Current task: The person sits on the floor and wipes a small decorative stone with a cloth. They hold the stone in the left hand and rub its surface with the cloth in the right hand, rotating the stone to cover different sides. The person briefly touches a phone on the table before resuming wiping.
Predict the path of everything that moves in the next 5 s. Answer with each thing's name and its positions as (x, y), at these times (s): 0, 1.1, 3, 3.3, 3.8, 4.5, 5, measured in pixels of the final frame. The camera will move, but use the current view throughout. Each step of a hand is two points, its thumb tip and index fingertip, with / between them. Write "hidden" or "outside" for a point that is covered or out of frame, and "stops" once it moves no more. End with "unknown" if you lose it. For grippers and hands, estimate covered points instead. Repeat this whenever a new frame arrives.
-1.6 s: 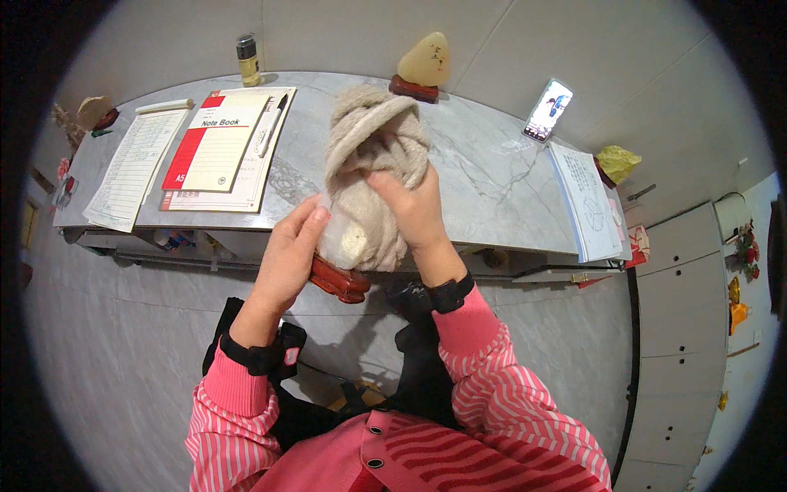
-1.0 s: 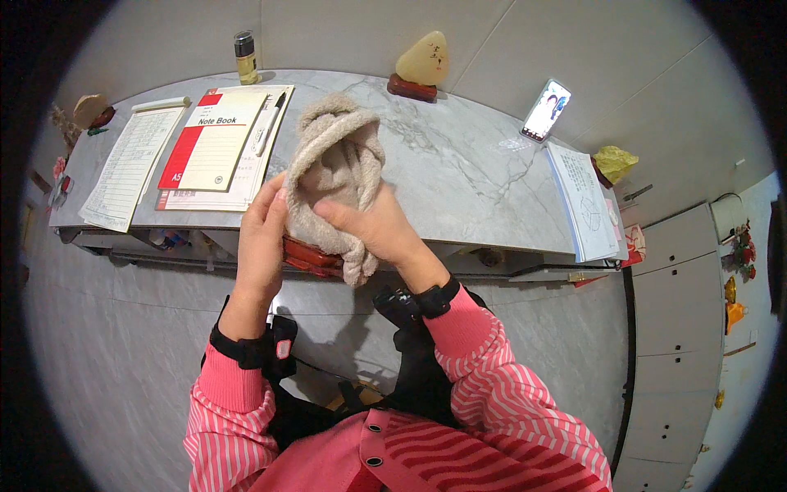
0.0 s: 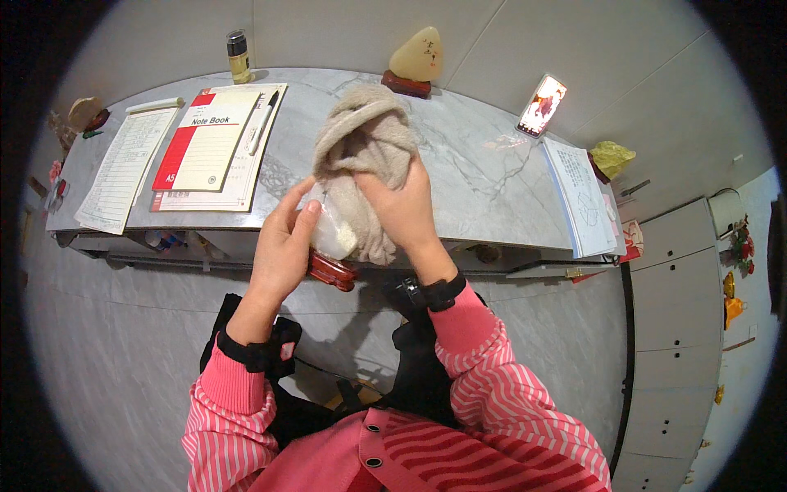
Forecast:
beige terry cloth: (365, 154) (350, 155) (341, 121) (356, 154) (350, 136) (310, 175) (255, 184)
white decorative stone on red wooden base: (332, 229) (325, 221) (303, 198) (312, 179) (305, 209) (308, 261) hidden
left hand: (313, 204)/(313, 184) (304, 203)/(307, 184) (276, 187)/(279, 171) (279, 178)/(285, 164) (284, 168)/(303, 156) (286, 197)/(303, 187) (230, 209)/(252, 190)
right hand: (353, 176)/(379, 134) (353, 166)/(366, 130) (357, 151)/(379, 91) (360, 170)/(373, 113) (360, 160)/(378, 111) (326, 184)/(353, 122) (252, 245)/(305, 126)

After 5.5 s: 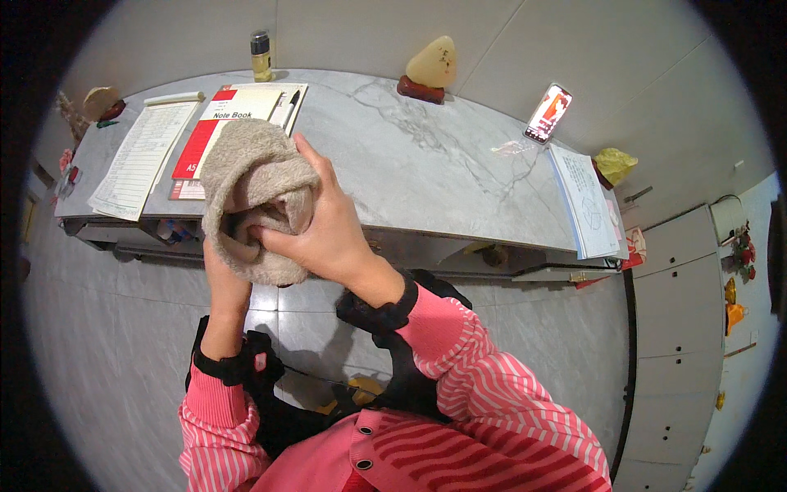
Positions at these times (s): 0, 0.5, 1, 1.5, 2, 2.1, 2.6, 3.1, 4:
beige terry cloth: (258, 194) (227, 211) (238, 199) (231, 211) (238, 217) (238, 218) (251, 218) (280, 189) (280, 206)
white decorative stone on red wooden base: hidden hidden (250, 288) (216, 287) (228, 289) (228, 290) (236, 288) (256, 283) (241, 271)
left hand: (249, 224)/(226, 187) (223, 235)/(208, 204) (209, 228)/(208, 206) (200, 231)/(211, 212) (212, 228)/(223, 209) (214, 229)/(223, 209) (217, 223)/(223, 200) (232, 221)/(240, 195) (226, 206)/(238, 181)
right hand: (257, 240)/(304, 135) (243, 259)/(275, 155) (245, 221)/(262, 167) (241, 268)/(246, 187) (248, 265)/(239, 200) (248, 267)/(241, 202) (249, 266)/(242, 211) (270, 213)/(271, 183) (261, 260)/(260, 203)

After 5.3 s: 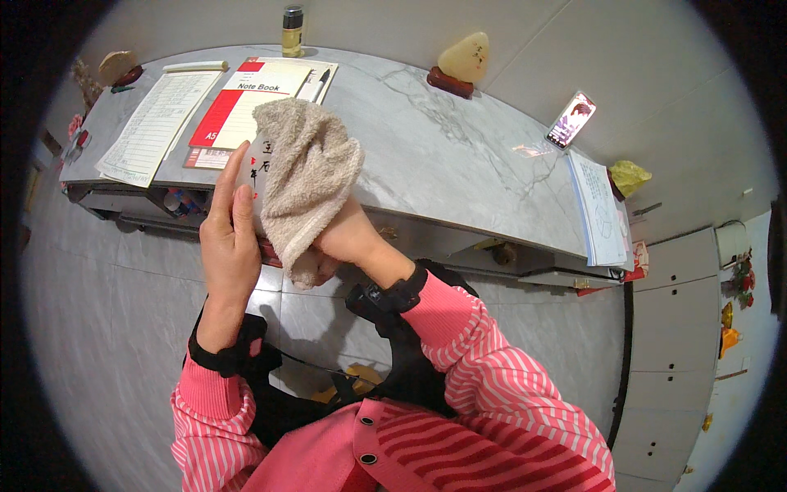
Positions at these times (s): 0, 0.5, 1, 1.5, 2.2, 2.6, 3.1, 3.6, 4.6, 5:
beige terry cloth: (305, 178) (353, 143) (323, 164) (335, 156) (360, 151) (318, 178) (331, 167) (333, 159) (249, 184) (294, 168)
white decorative stone on red wooden base: (259, 184) (315, 230) (272, 195) (307, 253) (301, 204) (263, 247) (305, 267) (296, 260) stops
left hand: (243, 186)/(243, 147) (299, 206)/(309, 173) (260, 183)/(265, 156) (277, 194)/(280, 157) (272, 186)/(287, 165) (256, 181)/(270, 159) (310, 212)/(292, 171) (292, 203)/(288, 176) (234, 211)/(247, 174) (262, 207)/(286, 195)
right hand: (277, 221)/(282, 179) (354, 152)/(344, 137) (288, 207)/(316, 150) (306, 192)/(325, 146) (323, 184)/(324, 154) (286, 223)/(297, 166) (311, 197)/(321, 157) (312, 192)/(322, 157) (291, 236)/(272, 179) (318, 184)/(317, 128)

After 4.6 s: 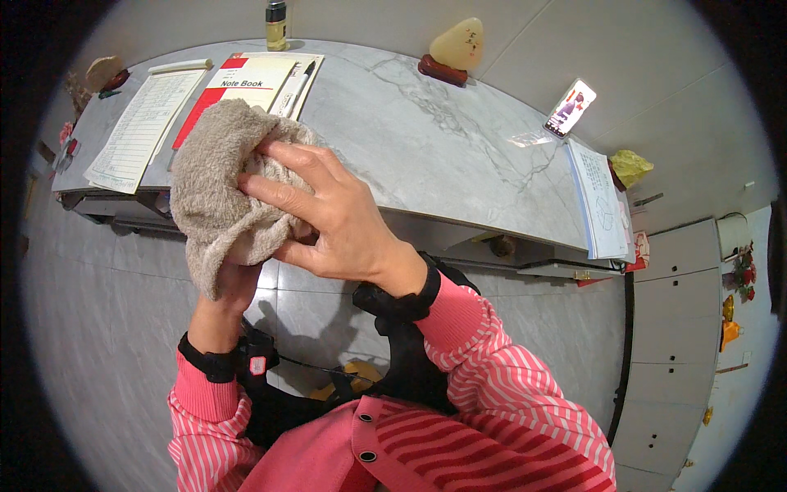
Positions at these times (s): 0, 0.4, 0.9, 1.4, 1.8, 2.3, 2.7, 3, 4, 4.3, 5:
beige terry cloth: (229, 187) (274, 167) (250, 165) (309, 122) (238, 205) (252, 199) (236, 253) (249, 255) (243, 184) (250, 186) (246, 156)
white decorative stone on red wooden base: (282, 265) (282, 266) (271, 255) (283, 223) (271, 200) (259, 175) (251, 156) (267, 155) (271, 236) (274, 262) (264, 250)
left hand: (216, 215)/(230, 174) (246, 209)/(272, 194) (248, 206)/(266, 186) (237, 199)/(294, 196) (231, 229)/(249, 201) (242, 226)/(256, 198) (225, 228)/(235, 202) (227, 239)/(240, 216) (234, 212)/(262, 193) (249, 213)/(273, 200) (231, 202)/(273, 190)
right hand: (275, 239)/(250, 181) (301, 182)/(296, 124) (278, 224)/(278, 137) (315, 171)/(360, 95) (273, 250)/(259, 159) (276, 239)/(288, 140) (272, 274)/(261, 200) (291, 280)/(270, 200) (271, 244)/(300, 119) (285, 234)/(295, 122) (290, 212)/(296, 121)

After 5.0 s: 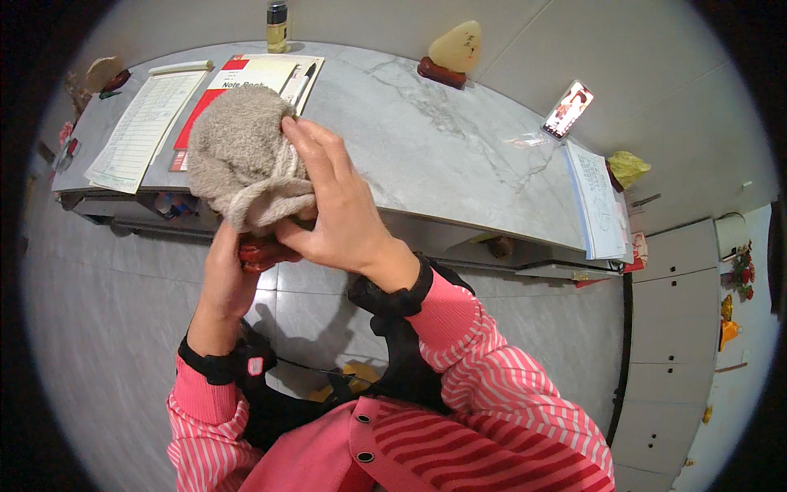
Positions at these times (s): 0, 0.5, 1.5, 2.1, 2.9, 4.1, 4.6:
beige terry cloth: (246, 157) (275, 152) (239, 210) (252, 174) (253, 191) (277, 168) (252, 176)
white decorative stone on red wooden base: (263, 251) (280, 240) (264, 123) (265, 253) (279, 261) (289, 264) (262, 253)
left hand: (231, 203)/(272, 192) (237, 208)/(284, 198) (273, 225)/(261, 181) (232, 214)/(260, 199) (268, 227)/(274, 208) (272, 226)/(286, 207) (233, 211)/(250, 197)
right hand: (289, 214)/(296, 123) (310, 182)/(320, 108) (297, 222)/(269, 181) (305, 210)/(293, 153) (304, 209)/(282, 154) (312, 184)/(316, 117) (298, 224)/(292, 158)

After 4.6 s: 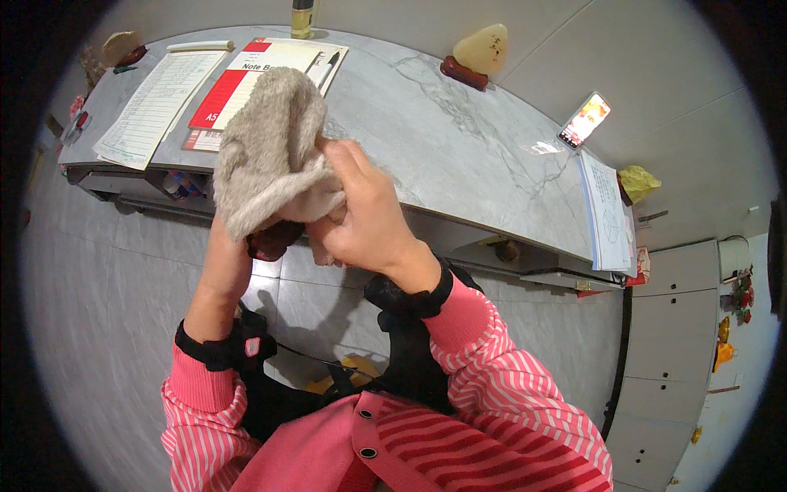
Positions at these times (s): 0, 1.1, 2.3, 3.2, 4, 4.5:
beige terry cloth: (273, 157) (285, 144) (250, 187) (254, 202) (276, 161) (263, 192)
white decorative stone on red wooden base: (274, 239) (267, 226) (277, 91) (262, 97) (285, 240) (278, 91)
left hand: (248, 193)/(266, 180) (223, 177)/(261, 165) (279, 211)/(233, 147) (276, 205)/(244, 147) (275, 199)/(254, 154) (279, 199)/(252, 145)
right hand: (316, 211)/(316, 143) (309, 195)/(327, 132) (302, 233)/(295, 164) (294, 244)/(281, 178) (313, 207)/(324, 132) (296, 231)/(298, 159)

